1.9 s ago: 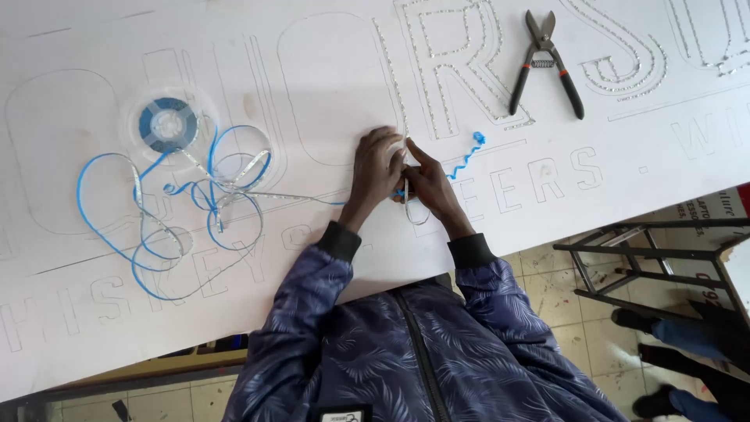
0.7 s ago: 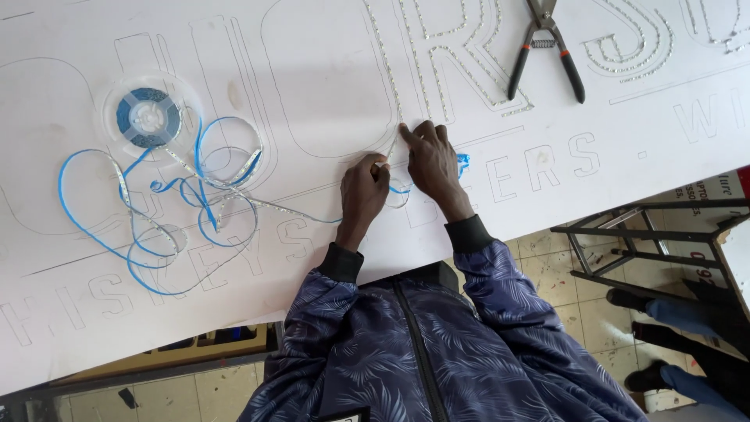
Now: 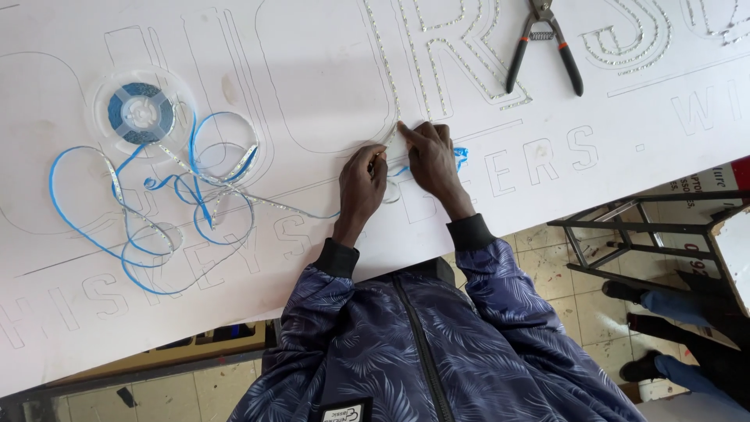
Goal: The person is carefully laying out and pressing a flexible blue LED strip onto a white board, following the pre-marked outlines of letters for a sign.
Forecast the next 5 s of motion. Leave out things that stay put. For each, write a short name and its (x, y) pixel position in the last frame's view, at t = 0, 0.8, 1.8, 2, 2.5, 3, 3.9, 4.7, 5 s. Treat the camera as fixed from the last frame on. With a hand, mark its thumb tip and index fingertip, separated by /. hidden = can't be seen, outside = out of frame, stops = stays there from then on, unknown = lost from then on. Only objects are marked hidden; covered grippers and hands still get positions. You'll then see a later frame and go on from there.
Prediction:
flexible LED strip with blue backing: (234, 188) (228, 186) (231, 187) (230, 187) (201, 183) (187, 168) (190, 195) (191, 174) (191, 174)
left hand: (380, 156)/(386, 147) (358, 161)/(355, 166) (333, 160)/(328, 166) (327, 157)/(318, 164) (306, 169)/(286, 170) (135, 147)/(123, 158) (291, 168)/(280, 173) (294, 160)/(286, 162) (296, 144)/(286, 143)
right hand: (412, 146)/(398, 126) (412, 167)/(387, 139) (391, 178)/(367, 153) (377, 188)/(350, 161) (368, 190)/(346, 162) (355, 188)/(343, 164) (357, 188)/(347, 163) (353, 164)/(343, 159) (350, 165)/(339, 156)

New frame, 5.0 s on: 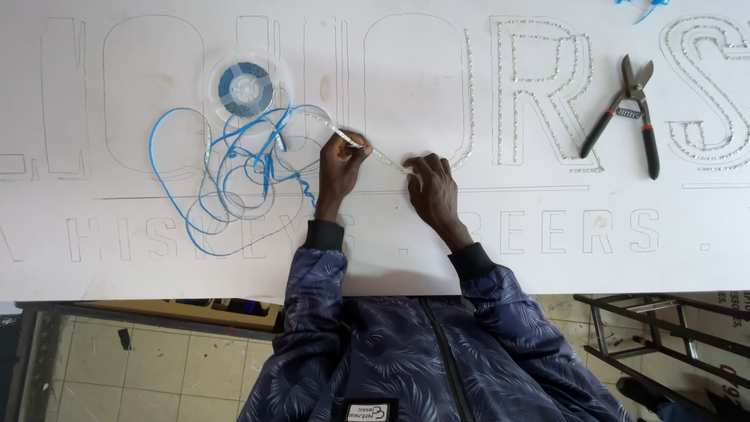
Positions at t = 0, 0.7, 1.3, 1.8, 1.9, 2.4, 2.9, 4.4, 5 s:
left hand: (372, 145)/(363, 142) (374, 143)/(370, 139) (372, 142)/(371, 139) (372, 141)/(371, 139) (371, 142)/(370, 140) (372, 140)/(370, 139) (369, 139)/(368, 134) (371, 116)/(368, 119) (370, 115)/(370, 113)
right hand: (412, 178)/(405, 168) (417, 178)/(405, 174) (417, 186)/(404, 175) (414, 187)/(396, 171) (413, 188)/(397, 171) (404, 183)/(390, 159) (390, 176)/(380, 159) (389, 173)/(371, 145) (386, 175)/(368, 143)

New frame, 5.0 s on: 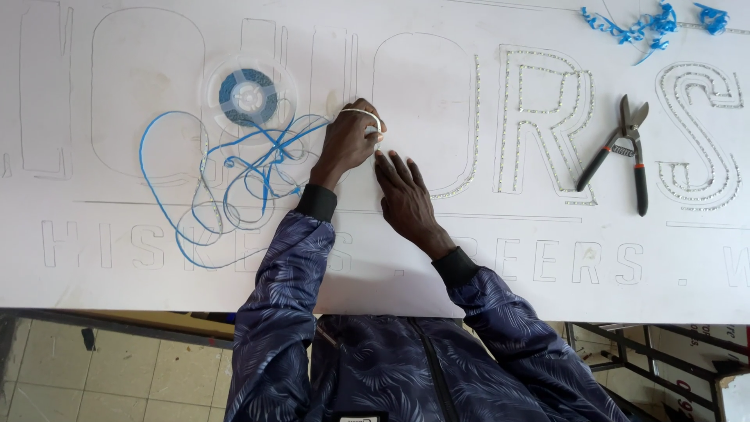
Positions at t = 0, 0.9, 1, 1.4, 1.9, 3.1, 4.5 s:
flexible LED strip with blue backing: (277, 152) (258, 141) (256, 137) (270, 151) (271, 150) (271, 154) (271, 147)
left hand: (380, 135)/(380, 134) (363, 26)/(369, 31) (378, 23)/(385, 31) (379, 90)/(366, 102) (389, 89)/(386, 74) (386, 95)/(387, 73) (377, 49)/(380, 44)
right hand: (391, 197)/(375, 164) (392, 196)/(371, 165) (390, 198)/(371, 165) (386, 197)/(369, 167) (387, 197)/(369, 167) (365, 168)/(373, 129) (384, 105)/(378, 84)

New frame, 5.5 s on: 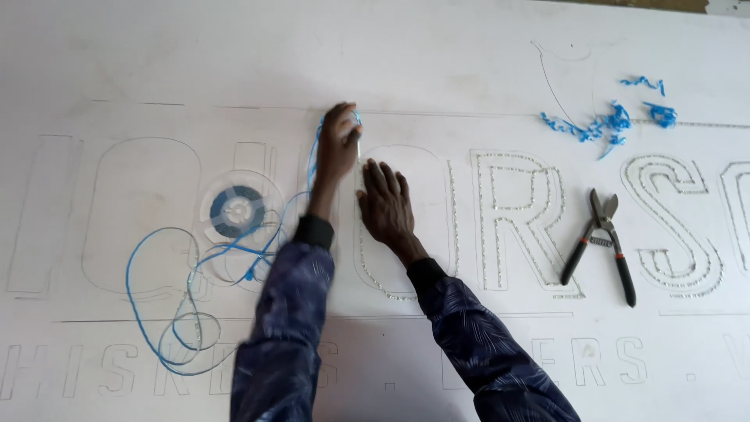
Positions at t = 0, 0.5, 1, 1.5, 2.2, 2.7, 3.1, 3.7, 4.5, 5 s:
flexible LED strip with blue backing: (258, 252) (270, 252) (268, 251) (268, 249) (269, 249) (268, 247) (269, 248) (273, 249) (273, 266) (396, 276)
left hand: (360, 125)/(355, 105) (368, 196)/(363, 183) (363, 187)/(363, 184) (364, 186)/(369, 180) (358, 170)/(364, 168) (357, 170)/(363, 166) (361, 172)/(367, 163) (364, 178)/(367, 166) (436, 187)/(420, 149) (377, 160)/(383, 154)
right hand: (359, 192)/(364, 167) (369, 155)/(367, 152) (379, 152)/(378, 151) (379, 151)/(373, 146) (370, 150)/(371, 148) (364, 150)/(369, 146) (366, 151)/(371, 148) (477, 155)/(476, 152) (388, 262)/(389, 219) (540, 214)/(538, 205)

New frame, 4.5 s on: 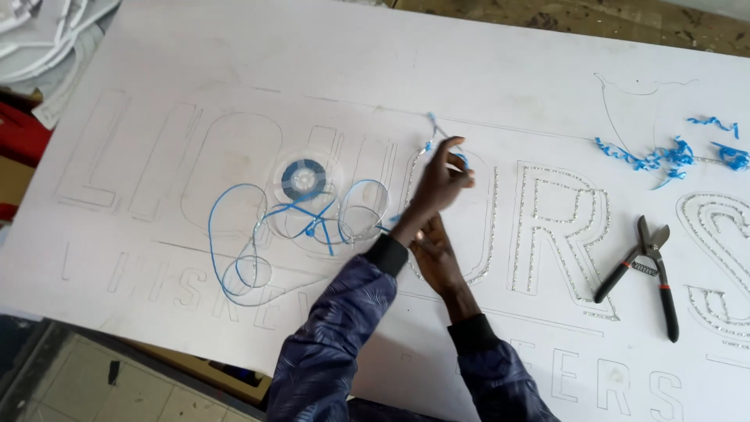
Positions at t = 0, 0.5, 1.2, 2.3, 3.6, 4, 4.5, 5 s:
flexible LED strip with blue backing: (320, 217) (423, 257) (442, 250) stops
left hand: (471, 174)/(462, 139) (423, 152)/(430, 147) (421, 156)/(428, 152) (416, 156)/(419, 152) (425, 161)/(424, 156) (421, 154)/(421, 154) (431, 164)/(436, 152) (442, 164)/(444, 149)
right hand: (416, 232)/(425, 198) (570, 218)/(569, 211) (468, 181)/(461, 158) (424, 152)/(431, 155) (434, 151)/(440, 150) (659, 197)/(675, 185) (453, 163)/(464, 132) (476, 148)/(470, 143)

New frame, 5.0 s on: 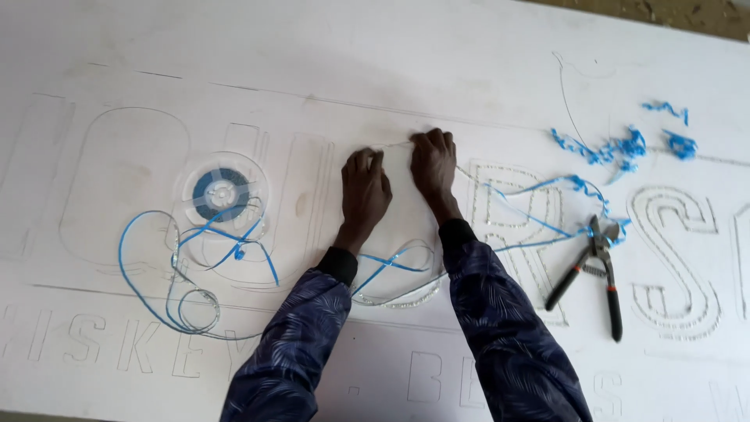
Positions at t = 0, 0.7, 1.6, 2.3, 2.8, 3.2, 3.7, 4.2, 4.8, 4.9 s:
left hand: (380, 171)/(382, 153) (398, 169)/(388, 150) (409, 171)/(406, 155) (416, 176)/(411, 156) (417, 177)/(421, 163) (418, 179)/(423, 163) (422, 179)/(426, 163) (427, 189)/(436, 164) (427, 192)/(433, 175) (427, 191)/(433, 175)
right hand: (420, 146)/(412, 141) (421, 154)/(413, 154) (426, 165)/(427, 149) (435, 165)/(428, 162) (434, 165)/(429, 163) (436, 168)/(433, 168) (430, 175)/(430, 173) (442, 192)/(447, 183) (447, 201)/(443, 195) (443, 201)/(444, 195)

